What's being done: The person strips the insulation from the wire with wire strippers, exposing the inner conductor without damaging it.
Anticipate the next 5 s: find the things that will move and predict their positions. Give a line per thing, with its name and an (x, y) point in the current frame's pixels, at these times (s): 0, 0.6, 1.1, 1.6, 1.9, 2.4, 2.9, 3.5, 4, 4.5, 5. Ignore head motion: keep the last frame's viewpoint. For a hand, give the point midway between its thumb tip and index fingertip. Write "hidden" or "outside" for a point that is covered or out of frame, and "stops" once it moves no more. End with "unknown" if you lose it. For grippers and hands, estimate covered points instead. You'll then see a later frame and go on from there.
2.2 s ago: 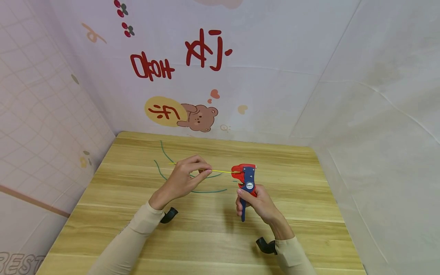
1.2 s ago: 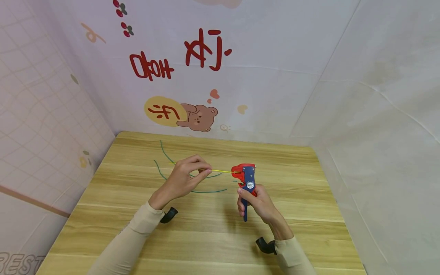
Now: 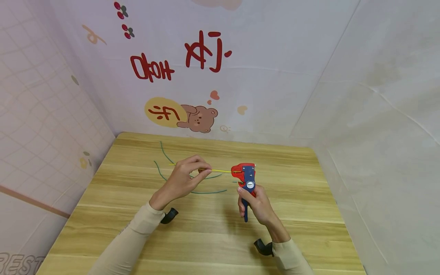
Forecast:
red and blue wire stripper: (249, 183) (248, 183) (247, 183) (248, 182) (248, 181) (249, 181) (249, 181) (256, 179) (256, 180) (258, 181) (259, 183)
yellow wire: (206, 169) (205, 169) (205, 169) (205, 169) (204, 169) (205, 169) (205, 169) (199, 166) (197, 169) (196, 170) (192, 172)
left hand: (210, 173) (210, 173) (209, 173) (209, 173) (209, 173) (209, 173) (208, 172) (202, 170) (201, 173) (199, 174) (196, 176)
right hand: (239, 197) (238, 196) (238, 196) (240, 196) (239, 196) (239, 195) (240, 195) (246, 192) stops

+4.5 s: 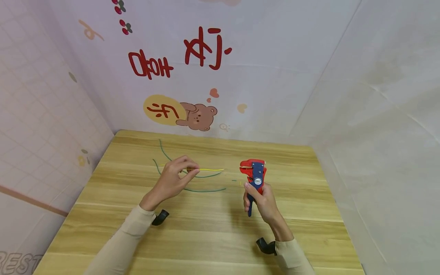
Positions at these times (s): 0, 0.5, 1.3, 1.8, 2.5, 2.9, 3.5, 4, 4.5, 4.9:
red and blue wire stripper: (257, 180) (259, 182) (262, 184) (264, 184) (270, 186) (272, 187) (275, 190) (276, 189) stops
left hand: (198, 173) (194, 175) (195, 177) (197, 176) (201, 172) (202, 169) (204, 167) stops
right hand: (246, 192) (246, 193) (247, 193) (250, 194) (255, 195) (258, 196) (262, 198) (263, 197) stops

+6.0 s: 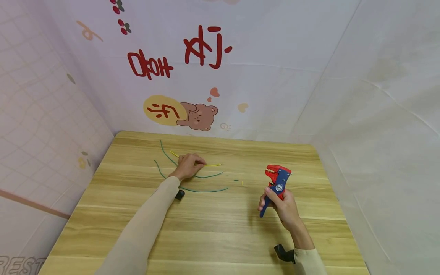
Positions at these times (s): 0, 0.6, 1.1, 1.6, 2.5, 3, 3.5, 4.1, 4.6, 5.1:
red and blue wire stripper: (278, 186) (278, 187) (278, 186) (279, 184) (276, 180) stops
left hand: (204, 165) (205, 164) (205, 163) (202, 168) (198, 186) (198, 190) (197, 194) (196, 196) (195, 196) (195, 192)

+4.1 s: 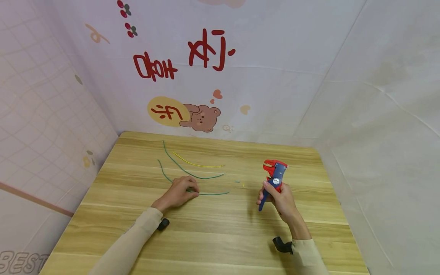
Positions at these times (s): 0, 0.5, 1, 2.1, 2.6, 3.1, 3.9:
red and blue wire stripper: (276, 180) (275, 180) (275, 181) (273, 182) (270, 183) (266, 184) (258, 185)
green wire: (191, 192) (192, 192) (192, 190) (190, 186) (190, 182) (188, 178) (192, 175)
left hand: (198, 197) (197, 196) (197, 192) (197, 189) (195, 186) (194, 182) (197, 179)

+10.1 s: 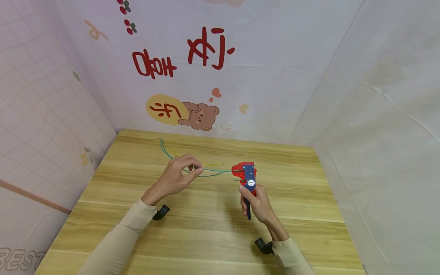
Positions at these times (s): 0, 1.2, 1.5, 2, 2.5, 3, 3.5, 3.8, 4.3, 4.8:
red and blue wire stripper: (250, 182) (250, 180) (250, 180) (251, 180) (252, 180) (252, 180) (262, 178) (262, 179) stops
green wire: (195, 168) (194, 168) (194, 168) (195, 167) (195, 168) (195, 168) (188, 165) (187, 168) (185, 170) (183, 174)
left hand: (201, 172) (202, 172) (201, 172) (202, 171) (202, 172) (202, 172) (194, 169) (193, 172) (191, 174) (190, 178)
right hand: (240, 195) (241, 194) (241, 194) (242, 194) (243, 194) (243, 194) (252, 192) (252, 193) stops

